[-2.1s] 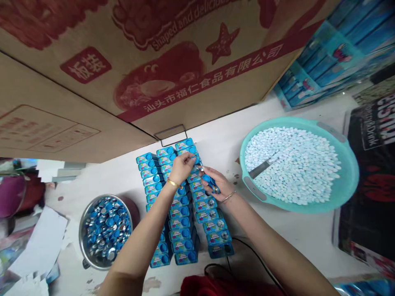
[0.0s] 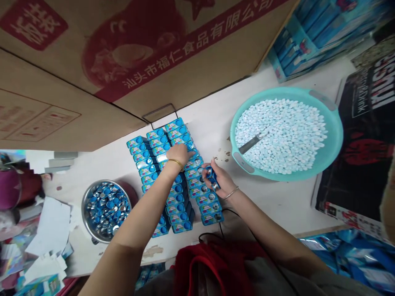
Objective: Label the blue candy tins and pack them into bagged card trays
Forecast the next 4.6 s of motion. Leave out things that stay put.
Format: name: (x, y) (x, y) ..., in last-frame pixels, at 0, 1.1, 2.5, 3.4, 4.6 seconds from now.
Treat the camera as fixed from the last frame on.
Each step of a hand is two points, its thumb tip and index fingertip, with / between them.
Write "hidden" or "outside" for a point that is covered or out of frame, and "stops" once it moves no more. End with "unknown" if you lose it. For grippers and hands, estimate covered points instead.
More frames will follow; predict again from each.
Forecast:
handful of blue caps: (212, 176) (219, 186) (224, 196) (220, 204) (239, 225)
left hand: (195, 152)/(187, 155) (197, 161)/(193, 165) (205, 172)/(199, 172) (211, 185)/(207, 188) (207, 188)/(203, 191)
right hand: (214, 157)/(204, 167) (215, 174)/(207, 173) (220, 184)/(217, 178) (217, 193)/(213, 187) (234, 211)/(228, 210)

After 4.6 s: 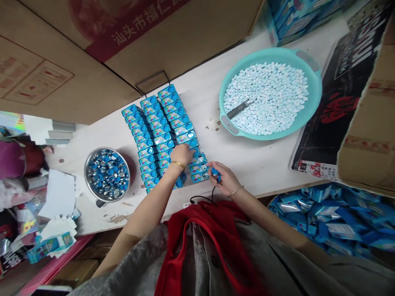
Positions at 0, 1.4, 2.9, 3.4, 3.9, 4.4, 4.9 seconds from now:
white-backed holographic sticker sheet: (60, 194) (60, 194) (60, 194) (60, 194) (60, 194) (60, 194) (71, 204)
left hand: (194, 151)/(190, 154) (214, 174)/(214, 170) (204, 174)/(202, 173) unknown

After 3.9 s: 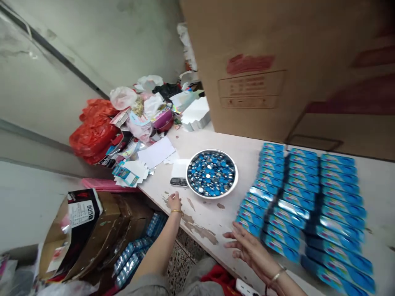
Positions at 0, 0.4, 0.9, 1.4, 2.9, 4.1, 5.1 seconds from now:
white-backed holographic sticker sheet: (157, 153) (157, 153) (158, 155) (142, 140) (226, 152) hidden outside
shiny holographic sticker sheet: hidden hidden hidden hidden (168, 140) (207, 144) (207, 144)
left hand: (179, 190)/(178, 192) (159, 168)/(161, 162) (159, 166)/(160, 165) (141, 154)/(144, 154) (164, 155)/(165, 157) unknown
right hand: (234, 230)/(233, 226) (218, 181)/(218, 183) unknown

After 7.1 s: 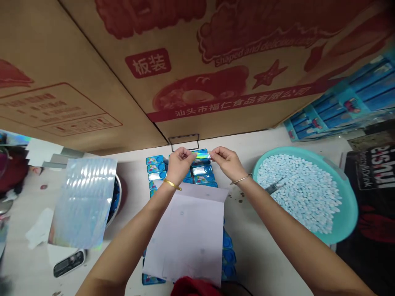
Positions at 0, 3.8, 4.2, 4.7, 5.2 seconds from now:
shiny holographic sticker sheet: (84, 201) (94, 213) (64, 243) outside hidden
left hand: (198, 155)/(192, 159) (57, 265)/(74, 258) (36, 289)/(50, 277) outside unknown
right hand: (209, 152)/(212, 158) (102, 182)/(111, 185) (56, 219)/(86, 211) (94, 291)/(127, 258) unknown

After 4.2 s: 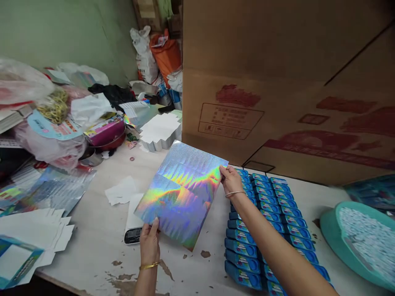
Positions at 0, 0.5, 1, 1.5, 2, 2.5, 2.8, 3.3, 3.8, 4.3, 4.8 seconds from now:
shiny holographic sticker sheet: (181, 193) (225, 221) outside outside (324, 294) (266, 237) (253, 231) (267, 234) (273, 242) (269, 233) (270, 229)
left hand: (159, 219)/(156, 218) (211, 293)/(192, 267) unknown
right hand: (220, 166)/(224, 173) (328, 200)/(312, 201) unknown

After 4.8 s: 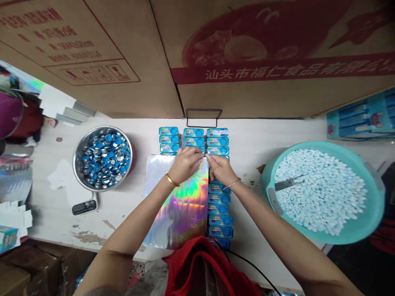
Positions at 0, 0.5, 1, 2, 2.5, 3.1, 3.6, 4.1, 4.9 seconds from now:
holographic sticker strip: hidden hidden (205, 162) (220, 139) stops
holographic sticker strip: hidden hidden hidden hidden hidden hidden (201, 176) (221, 157) (226, 147)
left hand: (202, 160)/(205, 156) (205, 164)/(207, 165) (201, 157)/(194, 160) (216, 138)/(213, 137) (213, 138)/(210, 133) (200, 156)/(203, 155) (200, 176)/(197, 178) (216, 154)/(208, 157) (217, 147)/(216, 149)
right hand: (205, 155)/(209, 167) (205, 152)/(211, 165) (232, 151)/(216, 155) (232, 138)/(230, 142) (234, 147)/(227, 138) (206, 152)/(205, 154) (209, 152)/(206, 151) (235, 155)/(233, 163) (236, 147)/(235, 154)

